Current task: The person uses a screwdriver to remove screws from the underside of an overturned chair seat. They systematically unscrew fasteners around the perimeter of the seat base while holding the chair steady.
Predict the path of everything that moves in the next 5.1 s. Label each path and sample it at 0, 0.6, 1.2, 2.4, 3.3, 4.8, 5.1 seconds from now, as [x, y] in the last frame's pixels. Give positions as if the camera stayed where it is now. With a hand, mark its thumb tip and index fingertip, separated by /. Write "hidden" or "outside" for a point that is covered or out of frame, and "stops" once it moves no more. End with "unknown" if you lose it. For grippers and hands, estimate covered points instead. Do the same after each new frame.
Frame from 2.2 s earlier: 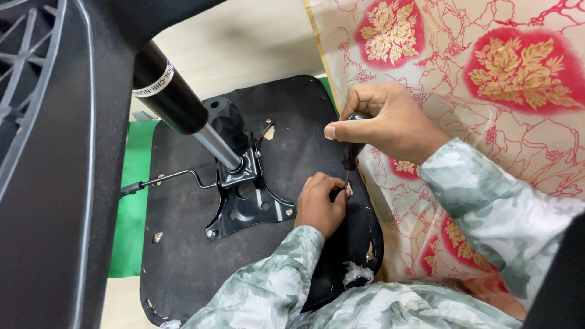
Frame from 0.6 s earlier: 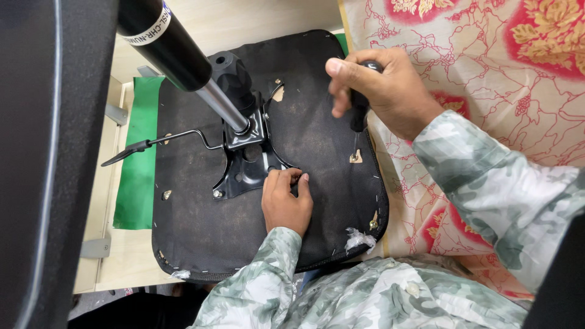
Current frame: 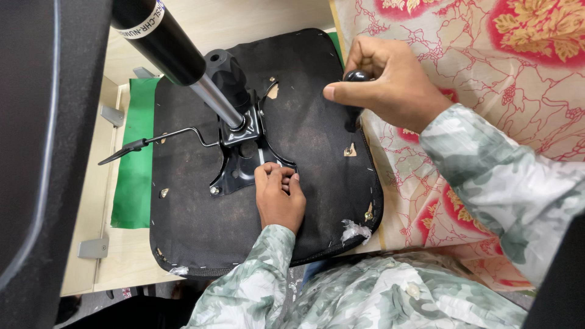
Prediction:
black-handled screwdriver: [354, 114] [350, 105] [357, 94] [352, 96] [341, 102] [343, 94] [345, 93]
left hand: [296, 176]/[293, 175] [350, 151]/[345, 144] [350, 147]/[345, 141] stops
right hand: [338, 91]/[346, 84] [332, 46]/[335, 76] [342, 57]/[341, 63] [333, 69]/[331, 79] [323, 69]/[319, 76] [312, 73]/[324, 80] [303, 65]/[326, 94]

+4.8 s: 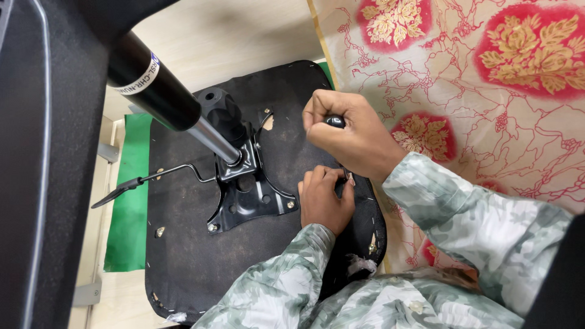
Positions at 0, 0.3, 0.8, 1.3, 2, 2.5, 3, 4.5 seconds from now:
black-handled screwdriver: [340, 144] [342, 143] [351, 151] [356, 145] [291, 183] [293, 179] [288, 179] [291, 151]
left hand: [351, 182]/[345, 176] [351, 183]/[346, 177] [350, 185]/[346, 181] [346, 184]/[342, 181] [300, 206]/[300, 202] [299, 203]/[299, 200] [301, 205]/[298, 198] [305, 201]/[303, 197]
right hand: [308, 126]/[320, 132] [299, 119]/[323, 144] [346, 114]/[338, 141] [360, 83]/[352, 113] [274, 131]/[271, 153] [283, 127]/[279, 160] [264, 136]/[274, 168] [253, 132]/[266, 151]

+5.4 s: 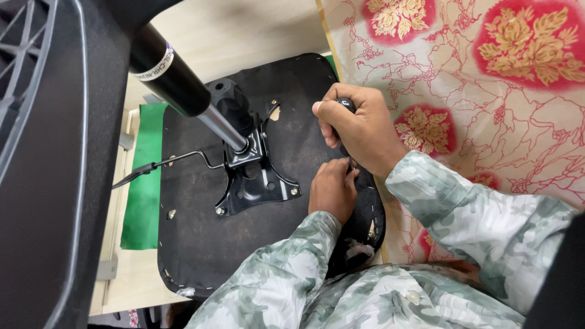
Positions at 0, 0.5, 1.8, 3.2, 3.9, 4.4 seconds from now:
black-handled screwdriver: [346, 133] [343, 136] [341, 140] [326, 148] [326, 169] [327, 190]
left hand: [354, 172]/[350, 166] [346, 170]/[346, 162] [354, 174]/[349, 168] [338, 205]/[334, 205] [340, 164]/[298, 126] [302, 119]/[305, 140]
right hand: [319, 106]/[326, 123] [323, 106]/[327, 122] [333, 93]/[326, 112] [312, 150]/[325, 102] [331, 128]/[337, 75] [388, 84]/[404, 138]

